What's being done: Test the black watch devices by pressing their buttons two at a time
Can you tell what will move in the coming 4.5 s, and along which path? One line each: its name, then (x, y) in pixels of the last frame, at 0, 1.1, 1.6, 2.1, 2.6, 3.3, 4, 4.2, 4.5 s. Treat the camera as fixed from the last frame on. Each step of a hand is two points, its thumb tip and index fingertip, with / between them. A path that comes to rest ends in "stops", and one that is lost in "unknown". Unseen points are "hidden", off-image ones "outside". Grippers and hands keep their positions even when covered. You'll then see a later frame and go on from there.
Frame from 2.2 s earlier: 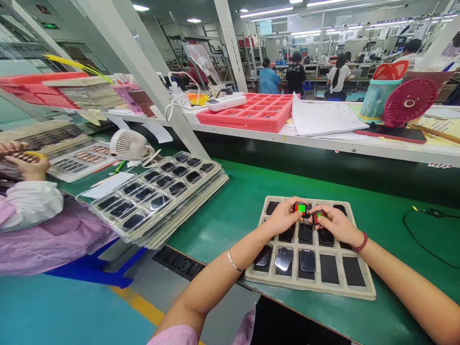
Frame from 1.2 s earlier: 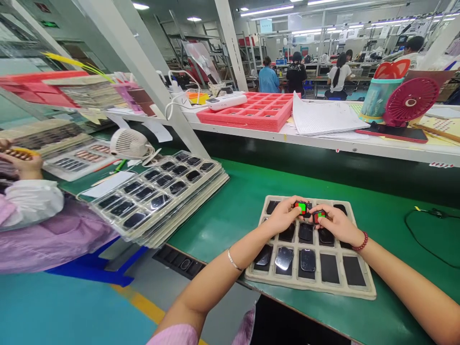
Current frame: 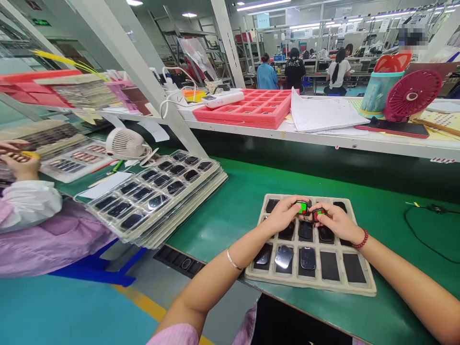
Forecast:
left hand: (302, 206)/(310, 202) (302, 214)/(310, 202) stops

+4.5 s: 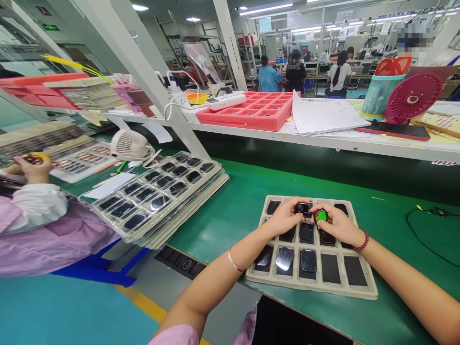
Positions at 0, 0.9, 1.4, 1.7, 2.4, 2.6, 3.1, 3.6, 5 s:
black smartwatch body: (302, 208) (302, 208) (303, 209) (303, 208) (298, 196) (295, 194) (302, 202) (304, 208) (305, 209)
black smartwatch body: (321, 216) (319, 214) (319, 215) (319, 215) (330, 197) (330, 197) (324, 205) (319, 214) (321, 215)
left hand: (302, 219)/(310, 203) (303, 219)/(311, 203) (304, 218)/(311, 203) (304, 218)/(309, 201) (294, 192)/(307, 198) (290, 189)/(307, 199) (308, 215)/(308, 197) stops
right hand: (319, 224)/(311, 213) (320, 221)/(309, 210) (321, 223)/(309, 209) (320, 224)/(308, 208) (334, 196)/(318, 200) (335, 195)/(318, 201) (325, 211)/(320, 197) (316, 223)/(312, 208) (317, 223)/(312, 212)

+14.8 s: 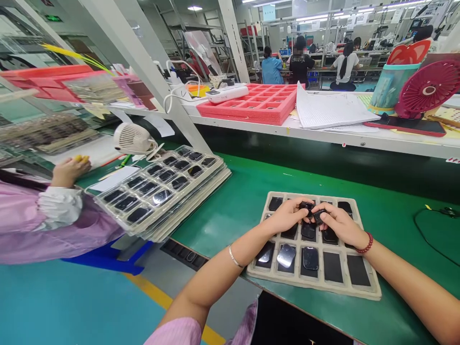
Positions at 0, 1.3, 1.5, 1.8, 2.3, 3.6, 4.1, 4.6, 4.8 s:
right hand: (320, 214)/(313, 214) (319, 214)/(313, 213) (321, 217)/(313, 211) (322, 221)/(312, 209) (322, 221)/(312, 209) (321, 217)/(313, 209) (320, 221)/(314, 209) (322, 222)/(315, 206) (323, 223)/(316, 207)

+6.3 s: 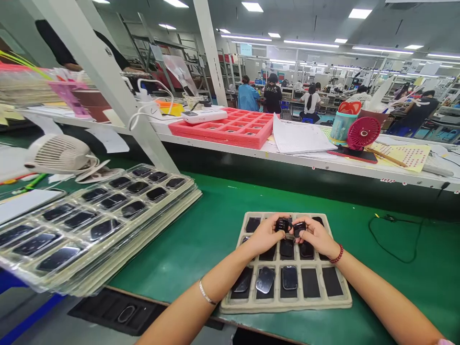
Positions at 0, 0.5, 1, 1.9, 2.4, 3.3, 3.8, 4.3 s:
black smartwatch body: (283, 224) (283, 225) (281, 225) (286, 226) (287, 225) (288, 225) (282, 224) (287, 235)
black smartwatch body: (299, 228) (299, 230) (298, 230) (302, 223) (299, 227) (298, 228) (299, 228) (330, 263)
left hand: (283, 235)/(289, 217) (283, 235)/(290, 218) (282, 234)/(290, 220) (289, 228)/(290, 211) (292, 231)/(292, 218) (291, 229)/(292, 218) (285, 233)/(290, 219) (290, 243)/(295, 238)
right hand: (298, 235)/(293, 225) (297, 232)/(293, 227) (296, 235)/(292, 225) (304, 227)/(297, 215) (301, 233)/(293, 221) (300, 234)/(294, 222) (299, 234)/(293, 222) (321, 265)/(317, 266)

